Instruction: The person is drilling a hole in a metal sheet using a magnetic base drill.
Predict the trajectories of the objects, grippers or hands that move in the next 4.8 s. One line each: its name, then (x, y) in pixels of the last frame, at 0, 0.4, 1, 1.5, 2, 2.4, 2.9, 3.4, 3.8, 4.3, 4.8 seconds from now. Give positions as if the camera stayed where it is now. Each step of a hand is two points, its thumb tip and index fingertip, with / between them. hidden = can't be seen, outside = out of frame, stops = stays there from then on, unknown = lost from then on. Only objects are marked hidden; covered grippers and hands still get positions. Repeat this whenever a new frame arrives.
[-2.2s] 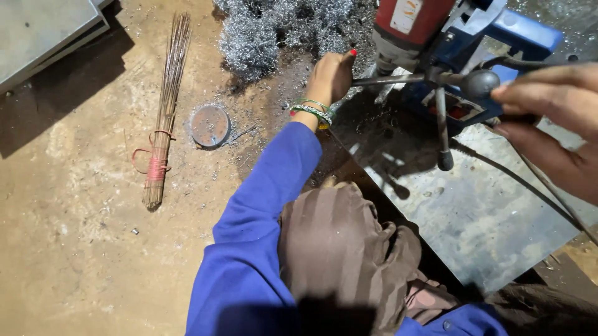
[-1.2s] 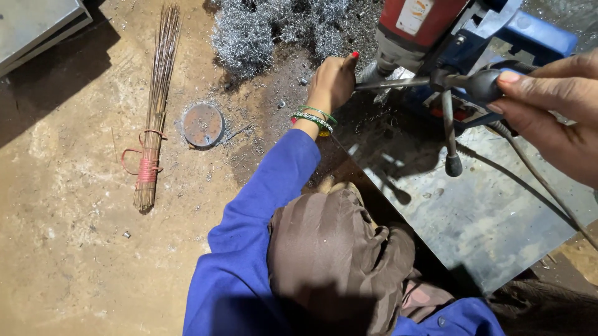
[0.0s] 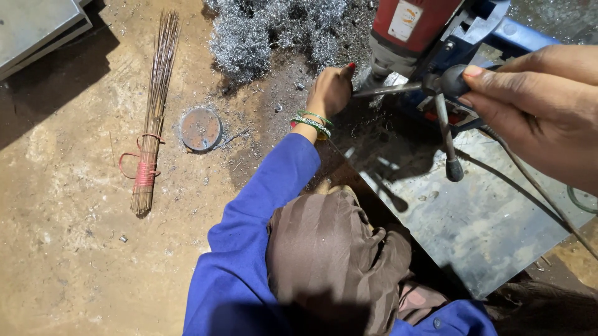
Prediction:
red and blue magnetic drill with three-spoke feed handle: (447, 62) (445, 61) (446, 59) (445, 59) (444, 59) (443, 60) (441, 58) (455, 71) (474, 53) (462, 34) (466, 41)
left hand: (351, 66)/(346, 89) (348, 67)/(346, 92) (349, 72)/(348, 91) (352, 69)/(349, 92) (352, 74)/(352, 98) (355, 77)/(353, 96) (357, 79)/(356, 98) (501, 9)/outside (457, 23)/(441, 23) (479, 6)/(444, 20) (485, 10)/(446, 28)
right hand: (465, 99)/(472, 83) (452, 90)/(462, 74) (446, 88)/(453, 69) (443, 88)/(450, 67) (439, 86)/(438, 60) (431, 85)/(432, 60) (423, 80)/(425, 57) (424, 84)/(448, 68) (485, 176)/(496, 150) (458, 170)/(472, 176) (462, 168)/(475, 175)

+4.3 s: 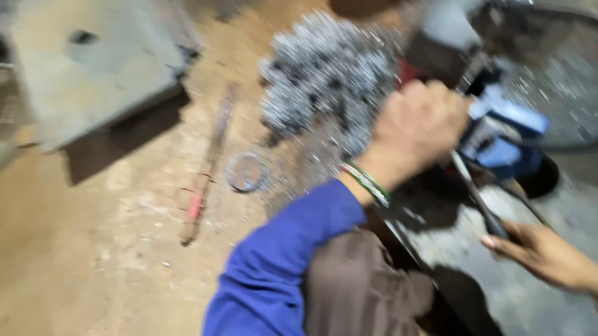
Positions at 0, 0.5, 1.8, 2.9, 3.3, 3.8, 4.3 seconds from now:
red and blue magnetic drill with three-spoke feed handle: (472, 121) (478, 127) (469, 121) (482, 126) (479, 132) stops
left hand: (474, 107)/(449, 114) (479, 109)/(451, 119) (467, 102)/(444, 112) (456, 103)/(432, 115) (447, 105)/(426, 115) (435, 104)/(414, 113) (431, 102)/(411, 112)
right hand: (483, 240)/(500, 249) (489, 240)/(506, 249) (493, 233)/(510, 243) (495, 241)/(512, 253) (499, 252)/(519, 264) (493, 252)/(509, 260) (495, 251)/(512, 261)

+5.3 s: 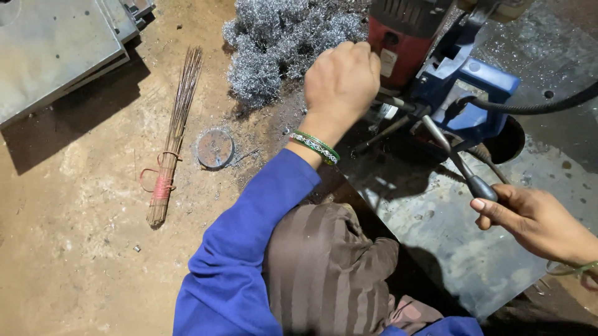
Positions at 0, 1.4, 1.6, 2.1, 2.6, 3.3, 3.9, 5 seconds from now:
red and blue magnetic drill with three-spoke feed handle: (434, 86) (410, 96) (413, 95) (423, 91) (437, 92) (457, 89) (417, 93) (413, 97)
left hand: (373, 52)/(362, 60) (352, 66)/(350, 73) (351, 67)/(349, 73) (351, 64)/(350, 68) (346, 75)/(345, 77) (366, 96)/(374, 80) (391, 175)/(400, 146) (411, 180)/(441, 161)
right hand: (471, 205)/(485, 219) (490, 210)/(504, 218) (499, 216)/(509, 220) (486, 207)/(506, 214) (501, 223)/(520, 189) (506, 242)/(504, 211) (530, 263)/(526, 237) (521, 265)/(524, 245)

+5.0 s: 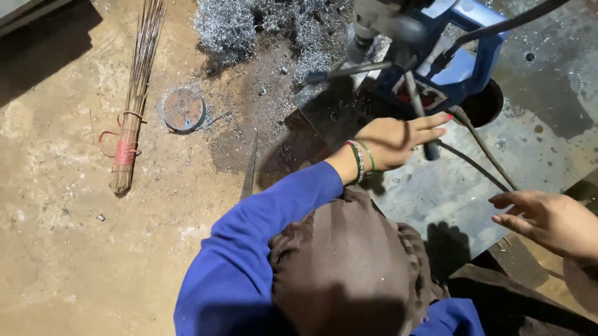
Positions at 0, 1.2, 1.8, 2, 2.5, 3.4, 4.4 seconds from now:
red and blue magnetic drill with three-spoke feed handle: (420, 39) (429, 49) (429, 57) (429, 57) (430, 54) (430, 67) (438, 62)
left hand: (403, 136)/(438, 117) (385, 138)/(380, 130) (387, 153)/(383, 144) (390, 162)/(382, 160) (372, 120)/(366, 118) (388, 62)/(370, 25) (344, 72)/(342, 69)
right hand: (492, 221)/(495, 203) (486, 195)/(490, 147) (505, 181)/(517, 145) (514, 186)/(525, 146) (511, 183)/(522, 139) (507, 208)/(517, 158) (506, 195)/(518, 140)

